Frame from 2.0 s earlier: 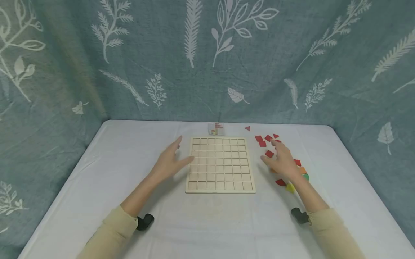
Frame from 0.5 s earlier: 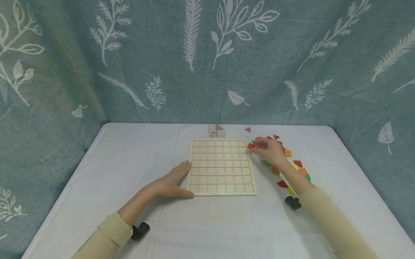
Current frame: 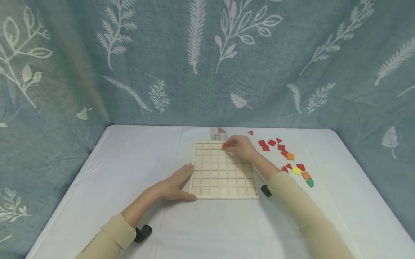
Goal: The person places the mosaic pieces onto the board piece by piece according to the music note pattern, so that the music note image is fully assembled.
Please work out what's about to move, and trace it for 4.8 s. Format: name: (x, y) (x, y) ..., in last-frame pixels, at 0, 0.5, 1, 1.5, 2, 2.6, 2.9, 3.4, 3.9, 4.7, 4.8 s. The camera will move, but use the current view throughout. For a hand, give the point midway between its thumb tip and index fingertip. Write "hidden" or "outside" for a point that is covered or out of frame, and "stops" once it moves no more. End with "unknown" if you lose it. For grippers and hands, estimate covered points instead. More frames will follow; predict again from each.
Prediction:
red triangle tile: (251, 133) (251, 133) (251, 133) (251, 133) (251, 134) (251, 133) (245, 137) (231, 146) stops
right hand: (216, 146) (215, 145) (227, 137) (247, 133) (243, 133) (243, 134) (238, 137) (223, 146) (220, 146) (221, 145) (224, 144)

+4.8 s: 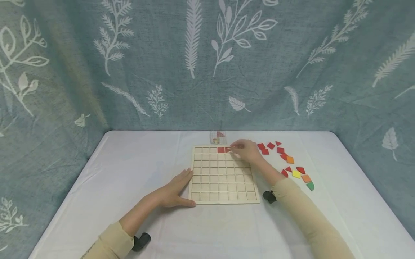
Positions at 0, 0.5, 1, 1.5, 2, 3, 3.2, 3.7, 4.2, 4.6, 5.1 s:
red square tile: (265, 152) (265, 151) (264, 151) (260, 149) (241, 150) (222, 156) stops
right hand: (223, 147) (251, 147) (256, 149) (252, 149) (233, 150) (213, 156) (214, 155) (221, 150) (247, 145) (252, 145) (249, 147)

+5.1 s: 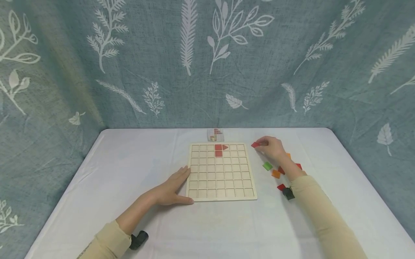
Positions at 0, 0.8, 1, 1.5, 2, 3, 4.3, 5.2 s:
red square tile: (255, 145) (231, 153) (230, 153) (227, 153) stops
red triangle tile: (275, 140) (275, 140) (275, 140) (275, 140) (274, 139) (272, 138) (234, 151) (233, 154)
right hand: (247, 145) (223, 152) (221, 153) (219, 152) (252, 139) (263, 138) (223, 152) (240, 147)

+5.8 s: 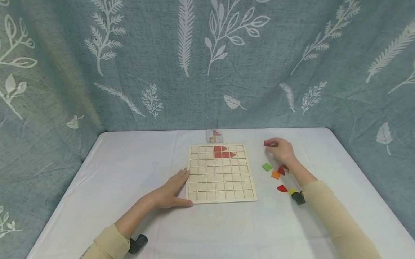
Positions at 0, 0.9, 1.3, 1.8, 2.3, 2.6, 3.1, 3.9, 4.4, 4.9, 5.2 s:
red square tile: (267, 143) (266, 144) (257, 145) (239, 151) (223, 160) (219, 162) stops
right hand: (257, 145) (258, 143) (249, 145) (230, 151) (215, 159) (211, 161) (211, 161) (223, 156) (244, 154) (263, 149) (266, 148)

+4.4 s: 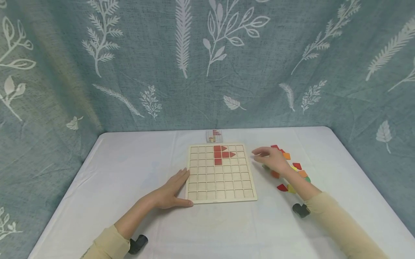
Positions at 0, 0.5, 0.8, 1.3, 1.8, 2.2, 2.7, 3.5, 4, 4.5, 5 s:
red square tile: (275, 147) (275, 147) (275, 148) (272, 148) (267, 148) (250, 153) (233, 161) (226, 162) stops
right hand: (244, 154) (263, 149) (266, 148) (264, 148) (259, 148) (242, 153) (225, 160) (224, 160) (252, 153) (270, 153) (271, 153)

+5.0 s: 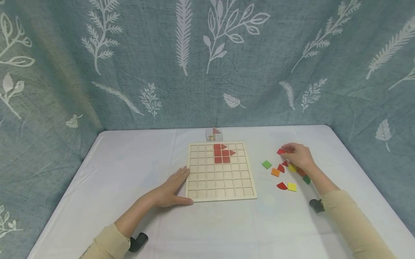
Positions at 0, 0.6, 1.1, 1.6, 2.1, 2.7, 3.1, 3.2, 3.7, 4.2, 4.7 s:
red square tile: (281, 151) (261, 152) (239, 160) (234, 159) stops
red triangle tile: (285, 163) (285, 163) (285, 163) (285, 163) (285, 163) (285, 164) (285, 164) (285, 164) (284, 162) (263, 161) (245, 160)
right hand: (271, 151) (252, 152) (230, 160) (225, 159) (233, 157) (266, 157) (274, 162) (274, 162) (273, 160) (253, 159) (235, 159)

